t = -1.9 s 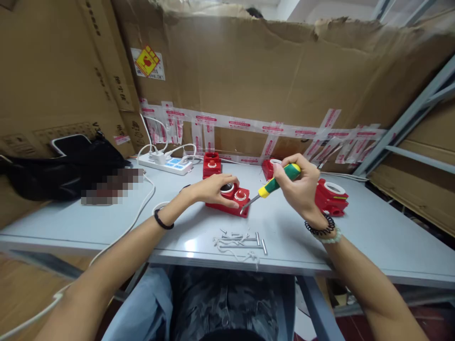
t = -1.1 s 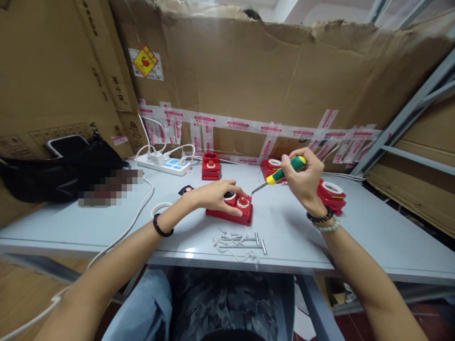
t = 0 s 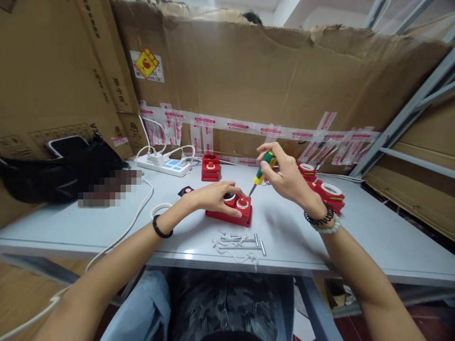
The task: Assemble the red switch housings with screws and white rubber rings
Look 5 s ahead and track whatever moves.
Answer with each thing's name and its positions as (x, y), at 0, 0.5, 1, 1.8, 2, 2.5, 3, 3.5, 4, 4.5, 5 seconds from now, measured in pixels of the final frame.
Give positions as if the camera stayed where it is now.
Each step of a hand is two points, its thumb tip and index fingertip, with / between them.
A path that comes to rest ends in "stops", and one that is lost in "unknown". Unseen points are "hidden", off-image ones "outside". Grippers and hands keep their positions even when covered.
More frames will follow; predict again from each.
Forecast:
right hand: (263, 163)/(258, 153) (250, 160)/(249, 154) (254, 152)/(257, 150) (253, 160)/(254, 148) (252, 164)/(253, 154) (252, 164)/(256, 153) (251, 170)/(248, 153) (250, 166)/(246, 154) (256, 161)/(247, 154) (251, 159)/(247, 143) (251, 160)/(259, 155)

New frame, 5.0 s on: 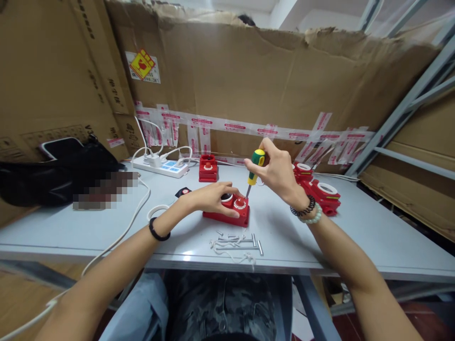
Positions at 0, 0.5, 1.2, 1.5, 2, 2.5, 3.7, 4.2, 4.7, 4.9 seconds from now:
green and yellow screwdriver: (255, 170) (255, 170) (252, 172) (254, 170) (258, 199) (241, 207) (274, 184) (270, 186) (259, 188) (257, 190)
right hand: (247, 160)/(255, 156) (255, 167)/(244, 157) (245, 158)/(254, 159) (247, 154)/(254, 158) (255, 176)/(266, 181) (239, 189)/(250, 191) (279, 163)/(285, 171) (271, 167)/(281, 173) (252, 167)/(264, 177) (248, 172)/(261, 182)

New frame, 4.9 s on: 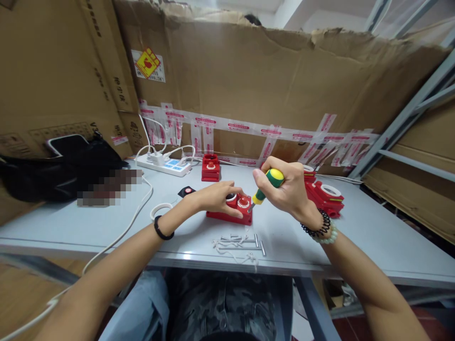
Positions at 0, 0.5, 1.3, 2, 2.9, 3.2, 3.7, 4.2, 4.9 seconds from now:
green and yellow screwdriver: (262, 190) (260, 185) (259, 182) (257, 181) (260, 184) stops
right hand: (253, 173)/(266, 182) (250, 163)/(264, 173) (252, 164)/(254, 166) (255, 167)/(246, 156) (249, 167)/(250, 162) (249, 179)/(248, 164) (248, 178)/(255, 165) (250, 172)/(259, 160) (252, 170)/(253, 168)

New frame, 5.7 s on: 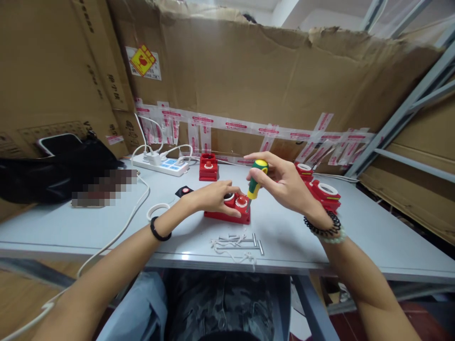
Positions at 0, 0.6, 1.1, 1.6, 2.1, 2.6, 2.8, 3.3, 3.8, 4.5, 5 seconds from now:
green and yellow screwdriver: (255, 184) (256, 182) (259, 184) (256, 182) (257, 186) (260, 176) (265, 171) (285, 158) (278, 175) (254, 237) (277, 199)
red switch housing with white rings: (229, 208) (230, 208) (230, 209) (229, 209) (230, 209) (234, 198) (238, 198) (250, 200) (228, 195) (228, 198) (229, 200)
small metal T-shaped hammer with string: (247, 247) (247, 247) (247, 247) (247, 247) (247, 247) (247, 247) (247, 247) (247, 247) (247, 247) (246, 247) (248, 197)
left hand: (240, 215)/(240, 198) (240, 215)/(241, 199) (241, 216)/(241, 199) (242, 217)/(242, 199) (241, 216)/(242, 199) (246, 202)/(239, 183) (237, 209)/(245, 180) (243, 215)/(255, 195) (238, 196)/(228, 189) (237, 197)/(234, 191) (240, 174)/(259, 198)
right hand: (252, 171)/(245, 161) (251, 170)/(249, 160) (252, 166)/(259, 166) (254, 180)/(255, 164) (251, 169)/(265, 171) (254, 162)/(264, 165) (261, 158)/(270, 157) (282, 148)/(287, 142) (275, 160)/(278, 152) (255, 252)/(255, 247) (267, 212)/(265, 212)

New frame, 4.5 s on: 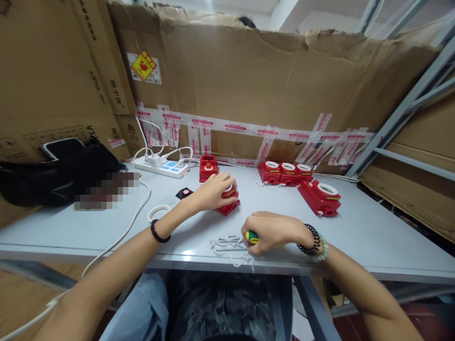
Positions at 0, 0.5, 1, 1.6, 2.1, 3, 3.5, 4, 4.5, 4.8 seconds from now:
green and yellow screwdriver: (253, 238) (275, 200) (290, 196) (279, 204) (278, 207) (279, 207) (275, 203) stops
small metal T-shaped hammer with string: (246, 248) (247, 198) (263, 191) (264, 217) (264, 218) (265, 217) (265, 216) stops
left hand: (237, 198)/(233, 193) (238, 176)/(258, 198) (237, 177)/(238, 186) (247, 195)/(247, 197) (248, 194)/(249, 190) (248, 188)/(247, 188) (246, 186)/(245, 188) (246, 184)/(244, 187) (246, 188)/(244, 185) (247, 189)/(245, 188)
right hand: (254, 253)/(254, 248) (266, 213)/(264, 213) (280, 202)/(281, 203) (251, 196)/(248, 188) (247, 193)/(251, 197) (247, 191)/(249, 195) (247, 190)/(250, 190) (249, 187)/(247, 187) (248, 186)/(252, 187) (247, 189)/(251, 189)

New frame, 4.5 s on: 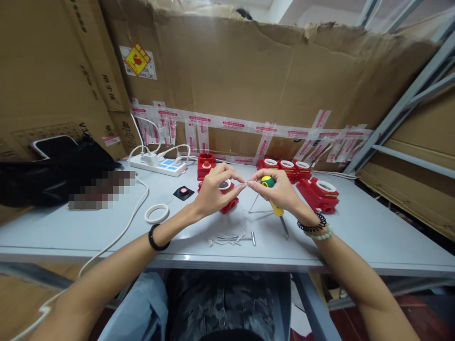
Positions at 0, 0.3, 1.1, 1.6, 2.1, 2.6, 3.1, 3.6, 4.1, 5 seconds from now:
green and yellow screwdriver: (274, 201) (275, 202) (273, 203) (272, 200) (273, 199) (271, 201) (273, 201) (281, 197) (287, 168) (283, 169)
red switch housing with white rings: (225, 198) (225, 198) (223, 196) (224, 183) (228, 181) stops
left hand: (245, 185)/(243, 183) (246, 187)/(244, 185) (220, 211)/(236, 181) (227, 199)/(226, 172) (233, 198)/(226, 168) stops
right hand: (247, 184)/(251, 185) (246, 187)/(250, 187) (245, 194)/(246, 194) (247, 197)/(247, 197) (247, 189)/(247, 188) (243, 191)/(248, 195) (246, 188)/(248, 191) (258, 170)/(259, 175) (306, 156)/(315, 149) (297, 158)/(307, 151)

